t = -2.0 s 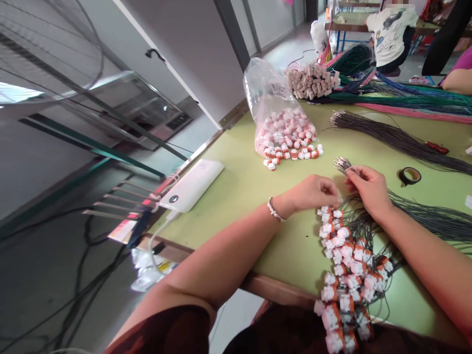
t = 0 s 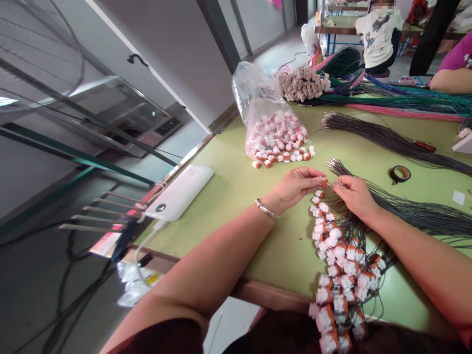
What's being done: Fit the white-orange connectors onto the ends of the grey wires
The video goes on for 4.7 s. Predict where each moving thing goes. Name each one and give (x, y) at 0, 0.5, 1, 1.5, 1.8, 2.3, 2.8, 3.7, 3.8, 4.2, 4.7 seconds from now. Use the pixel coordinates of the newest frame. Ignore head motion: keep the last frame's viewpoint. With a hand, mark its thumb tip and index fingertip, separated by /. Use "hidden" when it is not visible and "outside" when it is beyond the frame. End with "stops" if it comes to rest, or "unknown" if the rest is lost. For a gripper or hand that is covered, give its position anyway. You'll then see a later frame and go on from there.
white-orange connector: (257, 164) (257, 164) (257, 164) (257, 164) (257, 164) (260, 160) (261, 158) (320, 183) (320, 181) (324, 183) (325, 184)
left hand: (324, 181)/(324, 178) (327, 185)/(325, 180) (327, 182)/(324, 180) (332, 186)/(328, 183) (329, 187)/(327, 184) (264, 158)/(261, 162) (263, 162)/(264, 161) (325, 177)/(326, 183) (321, 175)/(326, 178) (325, 182)/(327, 179) (328, 184)/(329, 180)
right hand: (333, 185)/(338, 195) (332, 185)/(336, 193) (334, 184)/(336, 187) (332, 186)/(334, 187) (332, 183)/(333, 185) (342, 178)/(336, 171) (335, 181)/(336, 182) (335, 183)/(335, 185) (336, 182)/(335, 185) (334, 185)/(334, 188) (332, 183)/(334, 187)

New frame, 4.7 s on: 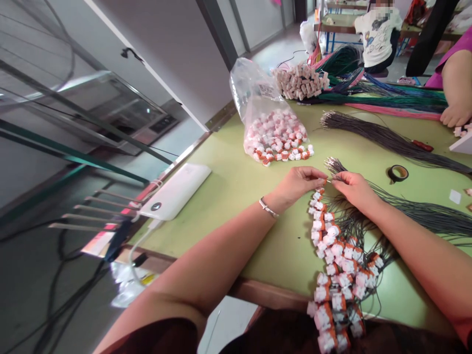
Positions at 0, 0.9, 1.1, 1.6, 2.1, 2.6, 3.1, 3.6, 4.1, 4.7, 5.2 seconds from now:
left hand: (327, 183)/(327, 179) (330, 184)/(326, 181) (325, 187)/(328, 189) (320, 185)/(328, 190) (332, 184)/(333, 175) (331, 180)/(327, 179) (331, 182)/(328, 180) (328, 184)/(330, 185) (327, 185)/(332, 187) (326, 184)/(330, 186) (331, 183)/(331, 174)

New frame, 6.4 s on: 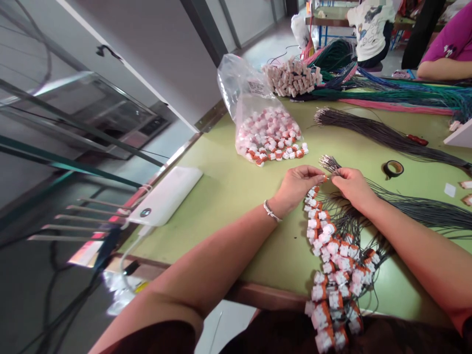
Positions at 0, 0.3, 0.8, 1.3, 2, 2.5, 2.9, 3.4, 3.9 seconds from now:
white-orange connector: (325, 178) (328, 179) (325, 180) (323, 181) (320, 194) (315, 186) stops
white-orange connector: hidden hidden hidden hidden (298, 153) (300, 156) (309, 163) (321, 175) (322, 178)
left hand: (326, 178)/(323, 177) (330, 180)/(327, 180) (328, 180)/(324, 179) (326, 179)/(324, 180) (325, 195)/(325, 196) (300, 160)/(307, 159) (312, 166)/(314, 163) (323, 174)/(326, 174) (326, 178)/(326, 176)

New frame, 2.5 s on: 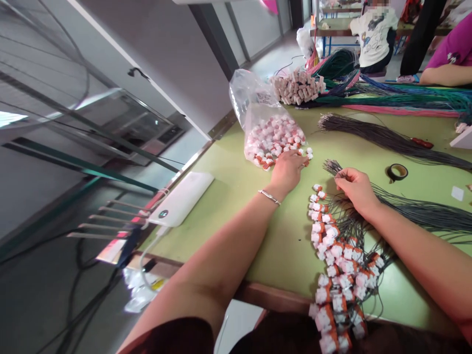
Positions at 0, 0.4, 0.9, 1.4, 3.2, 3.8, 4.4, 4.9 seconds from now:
white-orange connector: (305, 160) (313, 167) (324, 179) (326, 182) (319, 192) (319, 192) hidden hidden
white-orange connector: hidden (311, 159) (311, 159) (311, 159) (316, 159) (320, 182) (323, 183) (328, 183)
left hand: (304, 164)/(311, 164) (315, 170)/(318, 168) (326, 178)/(329, 177) (329, 181)/(330, 180) (317, 163)/(323, 165) (324, 175)/(324, 178) (327, 175)/(325, 182) (331, 182)/(330, 181)

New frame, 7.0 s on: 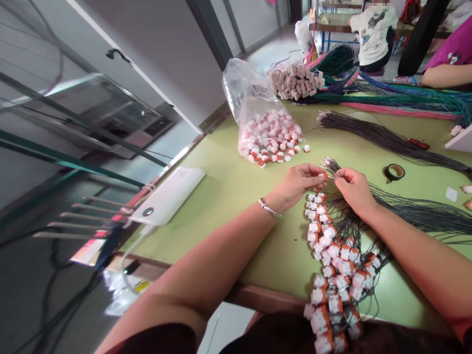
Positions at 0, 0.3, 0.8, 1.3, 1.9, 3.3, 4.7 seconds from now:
white-orange connector: (307, 148) (307, 148) (307, 148) (307, 148) (307, 148) (318, 155) (327, 179)
left hand: (327, 179)/(324, 175) (325, 178)/(323, 175) (327, 181)/(324, 178) (330, 183)/(326, 181) (333, 185)/(326, 183) (320, 158)/(321, 154) (329, 181)/(327, 176)

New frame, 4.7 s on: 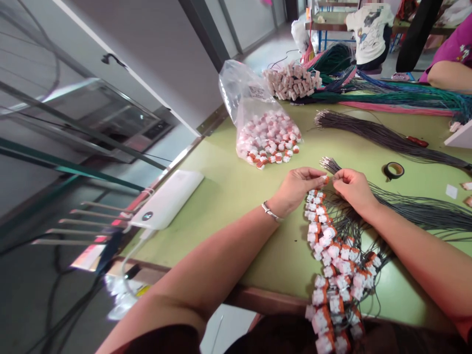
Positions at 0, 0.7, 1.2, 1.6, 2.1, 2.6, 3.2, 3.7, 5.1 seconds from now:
white-orange connector: (325, 179) (323, 191) (320, 192) (320, 192) hidden hidden hidden hidden hidden
white-orange connector: hidden hidden hidden hidden hidden (286, 155) (316, 171) (320, 176) (324, 180)
left hand: (328, 181)/(325, 176) (328, 192)/(328, 191) (319, 175)/(327, 164) (323, 168)/(327, 170) (321, 192)/(325, 197) (289, 156)/(289, 157) (316, 172)/(319, 168) (319, 176)/(321, 171) (327, 182)/(324, 178)
right hand: (332, 183)/(333, 185) (335, 180)/(335, 182) (334, 179)/(336, 180) (330, 177)/(331, 175) (347, 158)/(346, 153) (330, 177)/(330, 179) (330, 175)/(332, 180) (332, 177)/(334, 183) (334, 181)/(335, 184)

